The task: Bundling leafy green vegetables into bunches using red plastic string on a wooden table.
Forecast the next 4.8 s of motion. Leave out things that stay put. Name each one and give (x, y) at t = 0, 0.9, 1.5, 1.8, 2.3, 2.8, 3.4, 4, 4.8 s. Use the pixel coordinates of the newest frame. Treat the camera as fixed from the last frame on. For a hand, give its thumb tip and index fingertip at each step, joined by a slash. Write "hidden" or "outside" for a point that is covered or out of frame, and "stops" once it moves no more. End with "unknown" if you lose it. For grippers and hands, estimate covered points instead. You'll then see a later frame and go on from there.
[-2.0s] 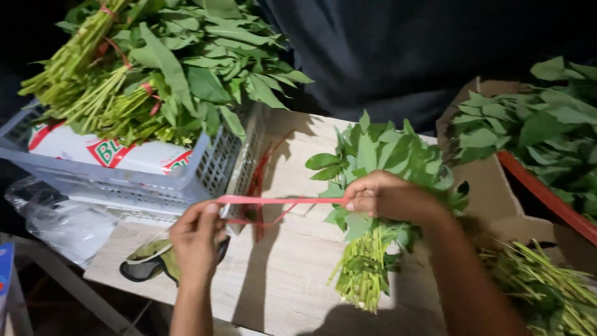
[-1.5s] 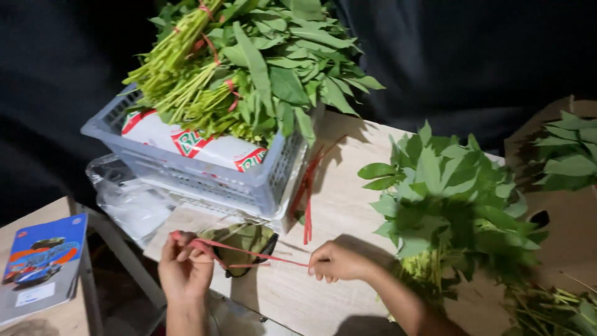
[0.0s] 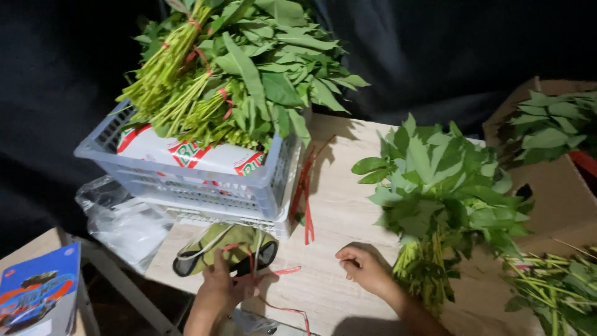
short red plastic string: hidden hidden hidden hidden hidden (308, 190) (348, 204) (379, 246) (378, 248)
large untied bunch of leafy greens: (434, 207) (434, 207) (431, 210) (436, 210) (472, 211) (464, 211) (474, 206) (474, 206) (478, 213)
left hand: (257, 287)/(223, 253) (316, 220)/(307, 229) (434, 251)/(392, 232) (445, 252)/(397, 241) (500, 265)/(472, 265) (317, 211)/(311, 204) (346, 201)/(344, 215) (350, 240)/(356, 245) (405, 258)/(404, 260)
right hand: (343, 261)/(338, 260) (431, 250)/(451, 260) (457, 265)/(450, 261) (435, 244)/(439, 259) (474, 245)/(488, 233) (486, 247)/(495, 241) (439, 234)/(435, 223) (396, 253)/(397, 261) (484, 255)/(493, 265)

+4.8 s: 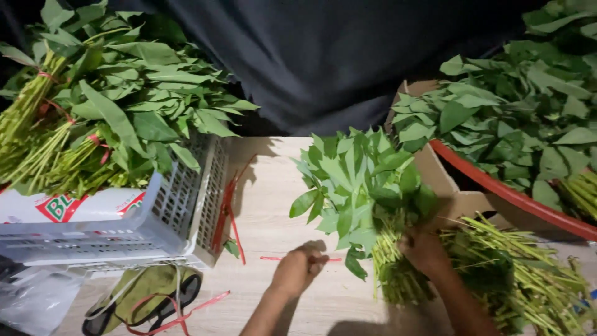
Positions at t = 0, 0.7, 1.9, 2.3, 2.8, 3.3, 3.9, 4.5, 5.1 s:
large untied bunch of leafy greens: (371, 207) (383, 201) stops
leafy green sprig: hidden hidden (399, 219) (385, 187) (373, 80) (369, 126) (351, 132) (358, 126) (360, 132)
left hand: (324, 261)/(324, 263) (394, 281)/(390, 278) (401, 269)/(404, 272) (382, 228)/(388, 234) (366, 191)/(379, 192) (370, 210)/(370, 198) (364, 205)/(357, 203) (337, 195)/(344, 186) (361, 183)/(360, 182)
right hand: (399, 242)/(408, 249) (431, 268)/(448, 278) (454, 257)/(442, 254) (370, 263)/(371, 251) (385, 257)/(377, 256) (377, 197)/(373, 190) (364, 181)/(364, 185) (362, 179)/(361, 177) (363, 179)/(363, 183)

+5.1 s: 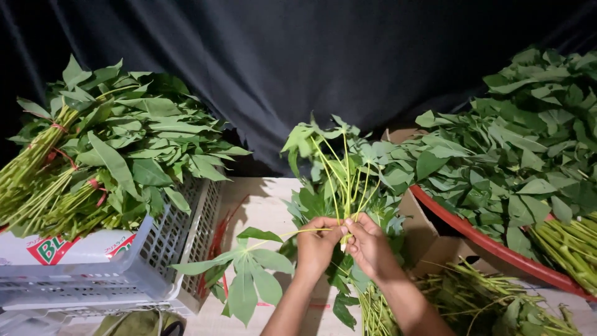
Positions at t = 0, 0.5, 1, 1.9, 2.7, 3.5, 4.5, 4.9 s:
leafy green sprig: (343, 177) (343, 193) (343, 194) (334, 201) (343, 205) (348, 203) (345, 212) (349, 213)
left hand: (345, 226)/(344, 225) (343, 232)/(346, 228) (344, 252)/(340, 248) (330, 232)/(336, 254) (334, 238)/(339, 246) (349, 239)/(347, 239) (343, 244)/(343, 235) (339, 242)/(335, 247)
right hand: (347, 222)/(348, 225) (349, 219)/(351, 218) (343, 236)/(336, 226) (341, 247)/(331, 234) (352, 249)/(344, 239) (349, 243)/(357, 228) (340, 253)/(338, 243) (343, 243)/(340, 240)

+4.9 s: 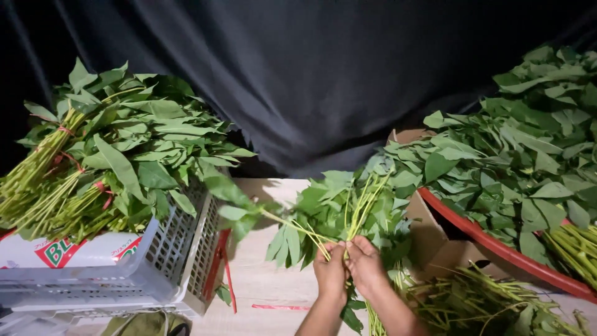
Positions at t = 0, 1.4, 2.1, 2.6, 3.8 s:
leafy green sprig: (353, 215) (340, 206) (330, 206) (320, 206) (316, 212)
left hand: (343, 244)/(339, 249) (319, 248)/(326, 235) (313, 226)/(325, 229) (321, 233)/(335, 245) (323, 246)/(334, 248)
right hand: (347, 244)/(343, 242) (342, 245)/(342, 248) (338, 257)/(340, 258) (340, 249)/(333, 249) (339, 247)/(331, 249)

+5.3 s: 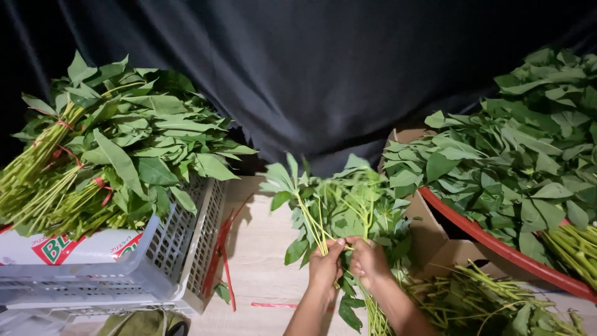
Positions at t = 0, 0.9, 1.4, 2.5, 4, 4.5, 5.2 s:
leafy green sprig: (331, 205) (321, 198) (325, 208) (314, 210) (295, 219) (292, 223) (309, 229)
left hand: (342, 239)/(340, 244) (336, 230)/(336, 231) (339, 240)/(338, 238) (328, 234)/(328, 231) (323, 233)/(317, 243) (324, 239)/(313, 247) (324, 260)/(332, 264)
right hand: (354, 243)/(345, 240) (345, 249)/(336, 259) (345, 244)/(353, 253) (341, 240)/(343, 261) (336, 251)/(331, 257) (333, 255)/(329, 262) (333, 268)/(336, 286)

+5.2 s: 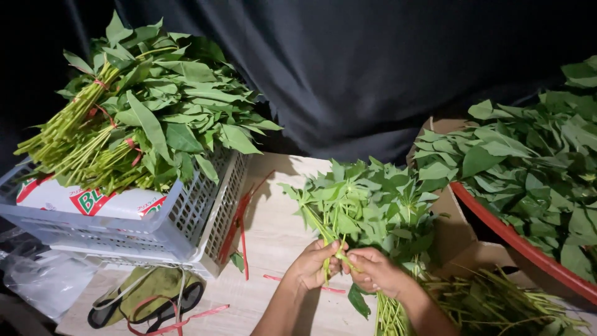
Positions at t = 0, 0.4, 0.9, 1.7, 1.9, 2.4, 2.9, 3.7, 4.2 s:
leafy green sprig: (328, 213) (339, 209) (340, 212) (351, 229) (349, 228) (357, 222) (358, 215) (364, 213) (343, 212)
bare green stem piece: hidden (366, 261) (393, 279) (491, 283) hidden hidden hidden hidden hidden
left hand: (341, 246)/(348, 251) (344, 245)/(351, 247) (346, 245)/(350, 253) (385, 262)/(387, 255) (391, 266)/(366, 256) (387, 260)/(381, 257) (385, 269)/(380, 277) (331, 259)/(339, 256) (294, 244)/(309, 243)
right hand: (348, 255)/(350, 272) (368, 252)/(358, 265) (395, 263)/(372, 261) (502, 300)/(498, 286) (532, 299)/(531, 289) (528, 300)/(541, 280) (387, 289)/(380, 273) (349, 228)/(345, 239) (311, 236)/(329, 239)

